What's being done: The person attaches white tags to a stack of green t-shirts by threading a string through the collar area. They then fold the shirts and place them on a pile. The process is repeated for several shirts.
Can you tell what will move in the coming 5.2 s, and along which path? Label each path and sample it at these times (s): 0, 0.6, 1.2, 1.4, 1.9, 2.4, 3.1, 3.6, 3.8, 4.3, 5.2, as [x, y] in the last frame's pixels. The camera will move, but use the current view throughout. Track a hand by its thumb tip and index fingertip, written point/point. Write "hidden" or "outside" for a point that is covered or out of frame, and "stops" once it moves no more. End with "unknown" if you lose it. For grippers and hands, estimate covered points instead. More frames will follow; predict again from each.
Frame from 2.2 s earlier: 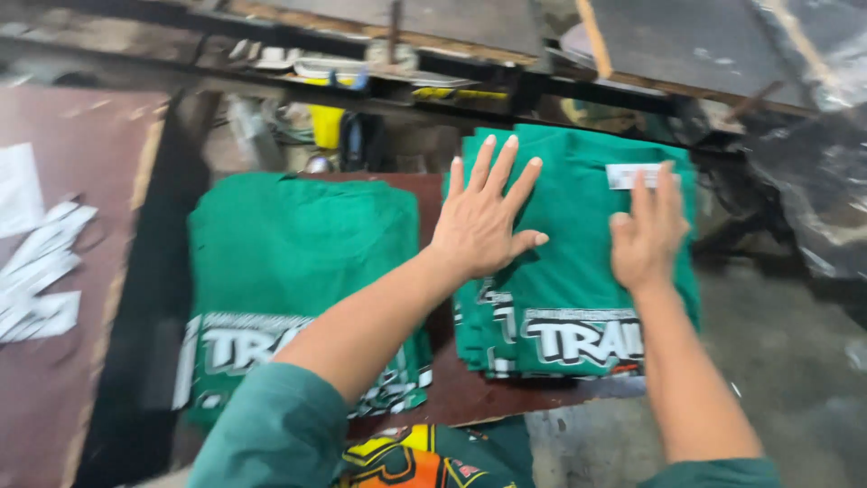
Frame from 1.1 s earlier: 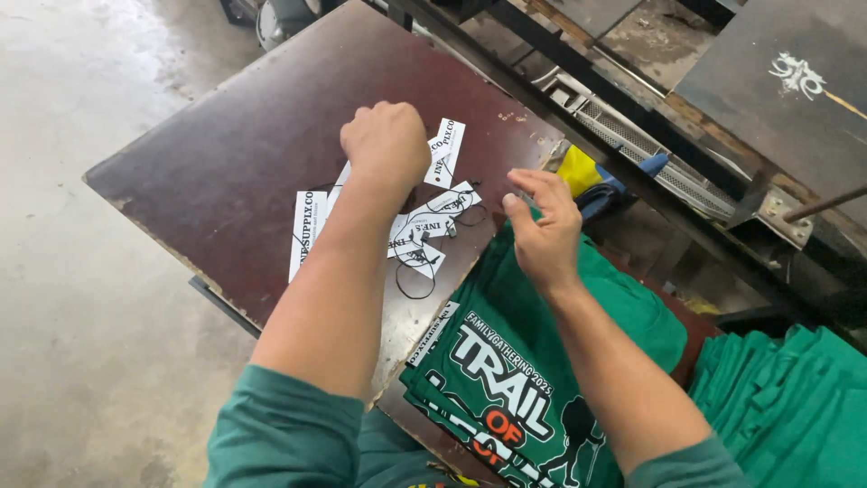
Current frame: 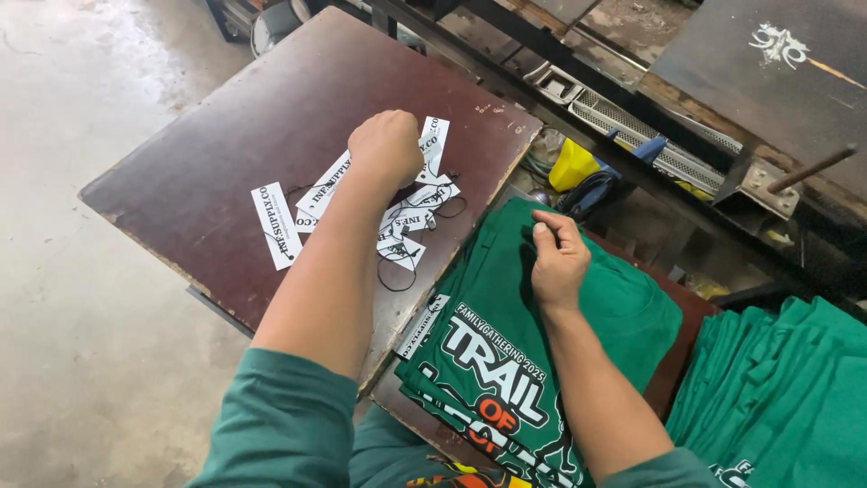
white hang tag with black string: [425, 137] [405, 86] [463, 93] [542, 166] [550, 284] [538, 313] [511, 351] stops
folded green printed t-shirt: [535, 339] [535, 339] [535, 339] [535, 339] [535, 339] [535, 339] [548, 326] [549, 326] [555, 329] [542, 360] [549, 367]
left hand: [404, 155]/[408, 149] [403, 80]/[413, 84] [475, 79]/[471, 95] [551, 156]/[548, 161] [573, 349]/[592, 309] [550, 424]/[581, 365] [496, 420]/[522, 383] [492, 381]/[504, 371] [502, 384]/[512, 373] [480, 449]/[492, 418] [436, 314]/[430, 290]
right hand: [540, 225]/[536, 215] [541, 227]/[535, 215] [514, 261]/[495, 263] [568, 295]/[561, 301] [605, 330]/[607, 329] [598, 370]/[601, 357] [557, 423]/[547, 406] [567, 429]/[555, 413] [583, 435]/[569, 418] [536, 487]/[533, 458] outside/[539, 462]

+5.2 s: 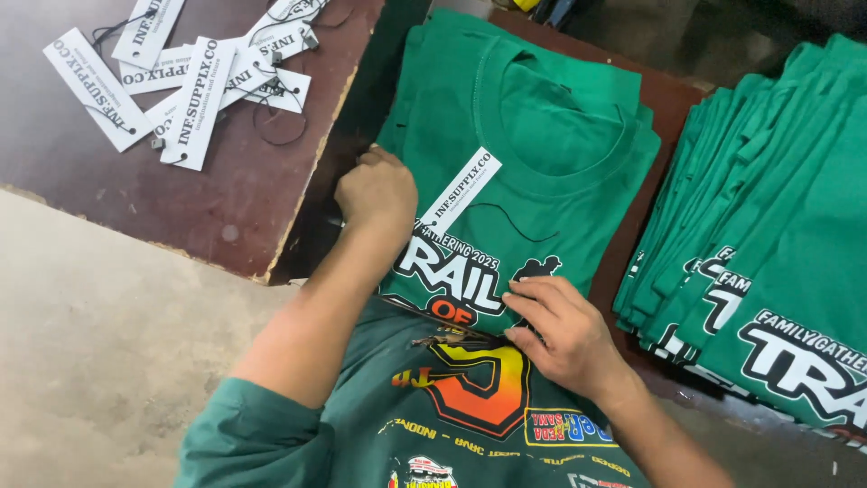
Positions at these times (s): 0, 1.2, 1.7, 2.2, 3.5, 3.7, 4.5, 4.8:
white hang tag with black string: [461, 191] [461, 191] [461, 191] [461, 191] [481, 172] [484, 169] [456, 197] [473, 190]
left hand: [382, 177]/[369, 151] [240, 74]/outside [532, 216]/[526, 212] [524, 76]/[527, 76] [528, 97]/[507, 74] [497, 180]/[485, 173] [553, 200]/[539, 197] [552, 53]/[541, 52]
right hand: [505, 328]/[506, 299] [543, 247]/[546, 230] [556, 202]/[554, 205] [563, 123]/[567, 103] [576, 88]/[578, 79] [568, 88]/[575, 83] [568, 93]/[576, 87] [574, 88]/[580, 81]

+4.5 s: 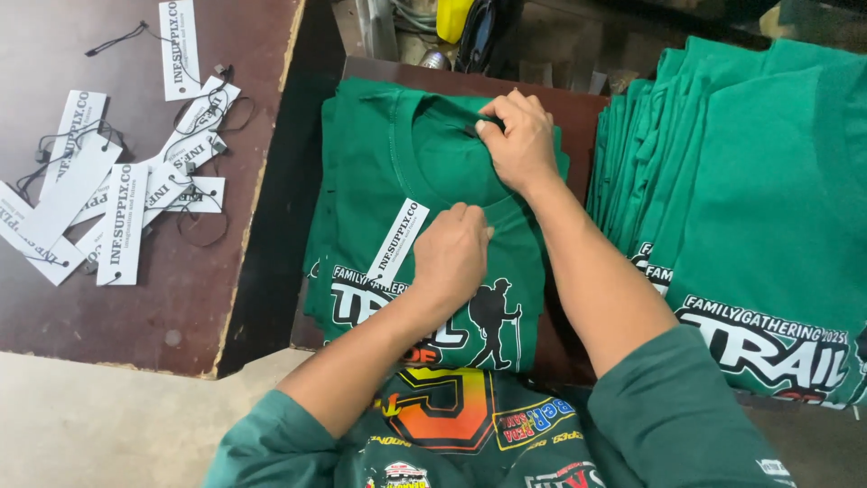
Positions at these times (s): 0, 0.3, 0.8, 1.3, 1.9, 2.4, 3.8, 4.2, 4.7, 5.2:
white hang tag with black string: [398, 241] [411, 232] stops
folded green printed t-shirt: [436, 237] [449, 242] [452, 237] stops
left hand: [485, 227]/[473, 227] [448, 101]/[439, 102] [454, 116]/[450, 116] [453, 116]/[453, 118] [451, 112]/[449, 114] [452, 113]/[450, 118] [461, 123]/[453, 125] stops
right hand: [479, 128]/[485, 121] [482, 124]/[486, 116] [466, 134]/[476, 125] [468, 140]/[471, 132] [476, 122]/[479, 127] [468, 134]/[474, 134] [473, 130]/[479, 129] stops

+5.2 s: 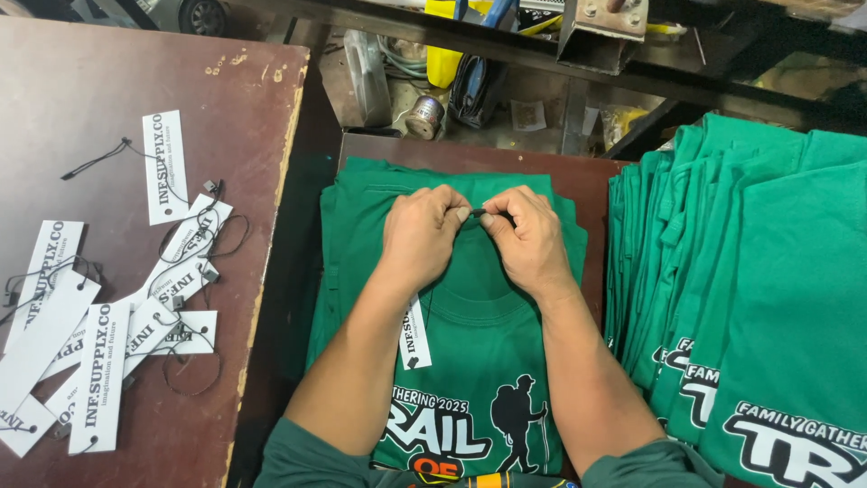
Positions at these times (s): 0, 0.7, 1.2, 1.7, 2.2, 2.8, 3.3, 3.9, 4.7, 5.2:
white hang tag with black string: [413, 331] [416, 334] [422, 338] [421, 338] [423, 338] [425, 341] [429, 343] stops

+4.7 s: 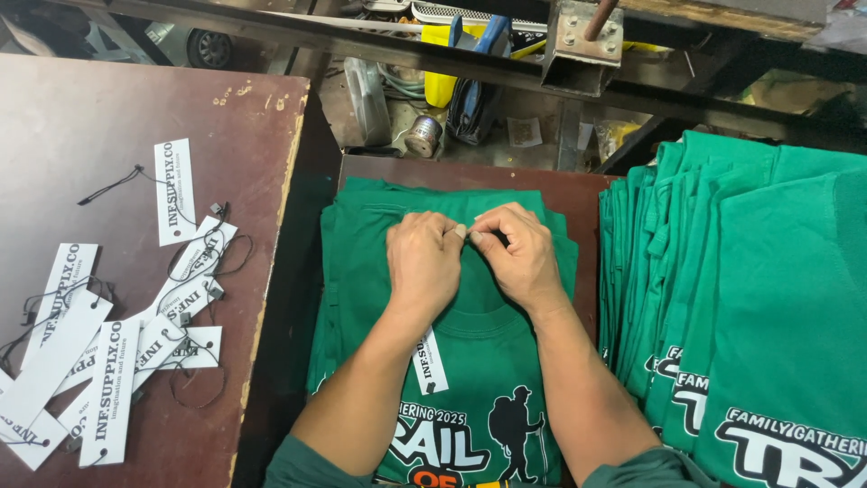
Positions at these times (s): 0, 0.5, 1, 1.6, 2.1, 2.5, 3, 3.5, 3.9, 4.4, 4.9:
right hand: [472, 231]/[478, 236] [473, 228]/[480, 235] [471, 243]/[477, 235] [470, 235]/[478, 242] [470, 235]/[479, 242] [468, 235]/[478, 242] [467, 234]/[469, 241] [463, 238]/[471, 246] [459, 248]/[473, 239] [473, 238]/[471, 238] [477, 228]/[479, 232]

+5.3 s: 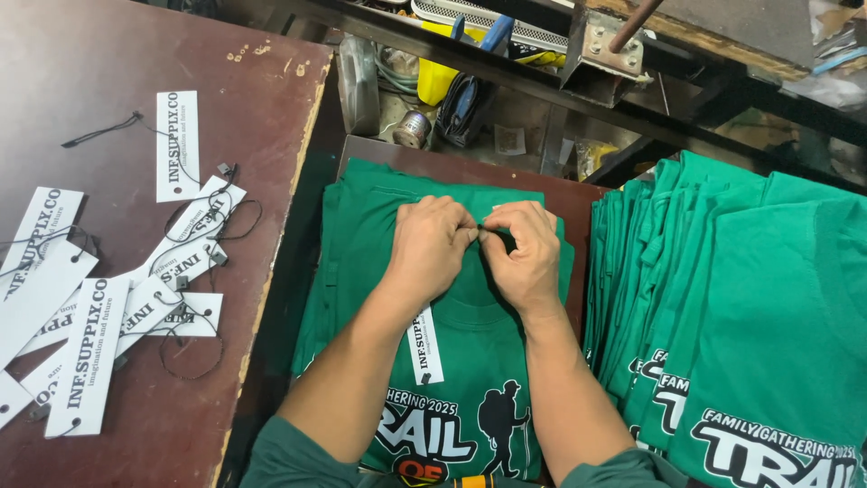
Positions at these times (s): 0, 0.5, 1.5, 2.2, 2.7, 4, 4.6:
right hand: [481, 227]/[487, 231] [491, 214]/[482, 211] [483, 230]/[485, 241] [467, 233]/[480, 241] [465, 240]/[480, 240] [483, 228]/[485, 236] [485, 228]/[487, 234]

